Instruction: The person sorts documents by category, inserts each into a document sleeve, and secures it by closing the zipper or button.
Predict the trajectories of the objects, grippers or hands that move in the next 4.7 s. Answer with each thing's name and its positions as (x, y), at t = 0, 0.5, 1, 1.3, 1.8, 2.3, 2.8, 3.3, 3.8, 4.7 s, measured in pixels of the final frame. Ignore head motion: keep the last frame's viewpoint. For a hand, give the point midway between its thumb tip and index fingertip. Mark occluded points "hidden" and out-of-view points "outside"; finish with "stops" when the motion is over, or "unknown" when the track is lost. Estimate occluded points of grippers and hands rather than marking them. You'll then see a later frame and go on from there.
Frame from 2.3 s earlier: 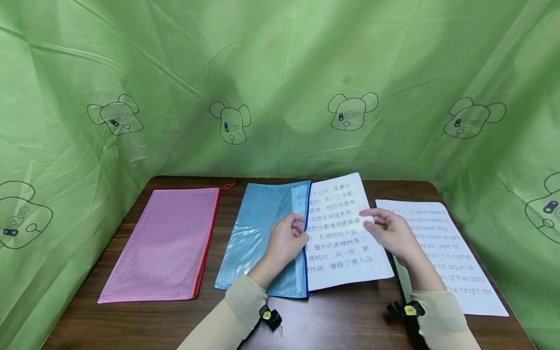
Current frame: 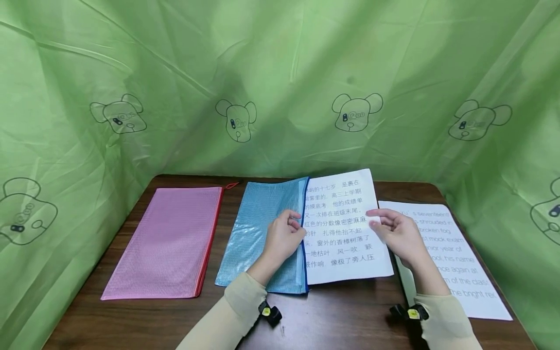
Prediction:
white paper with Chinese text: (339, 227) (333, 229) (347, 227) (353, 225) (353, 225) (348, 228) (346, 231) (345, 232) (341, 233) (337, 237)
left hand: (300, 226) (299, 225) (300, 226) (300, 225) (303, 229) (303, 228) (302, 228) (303, 230) (305, 231) (309, 240)
right hand: (370, 220) (365, 222) (378, 220) (384, 218) (385, 219) (379, 221) (378, 224) (374, 226) (371, 224) (366, 228)

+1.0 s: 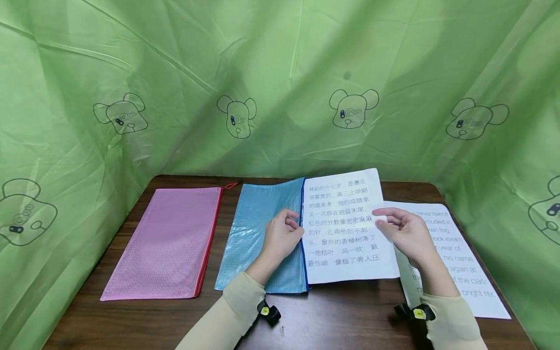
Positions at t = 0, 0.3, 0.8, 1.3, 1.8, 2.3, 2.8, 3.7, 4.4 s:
white paper with Chinese text: (345, 226) (351, 224) (351, 223) (346, 225) (344, 229) (343, 230) (339, 230) (335, 235) (335, 236)
left hand: (298, 224) (298, 223) (301, 227) (301, 227) (300, 226) (301, 228) (303, 229) (307, 238) (307, 256)
right hand: (375, 219) (382, 217) (383, 217) (377, 219) (376, 223) (372, 224) (369, 222) (364, 226) (365, 227)

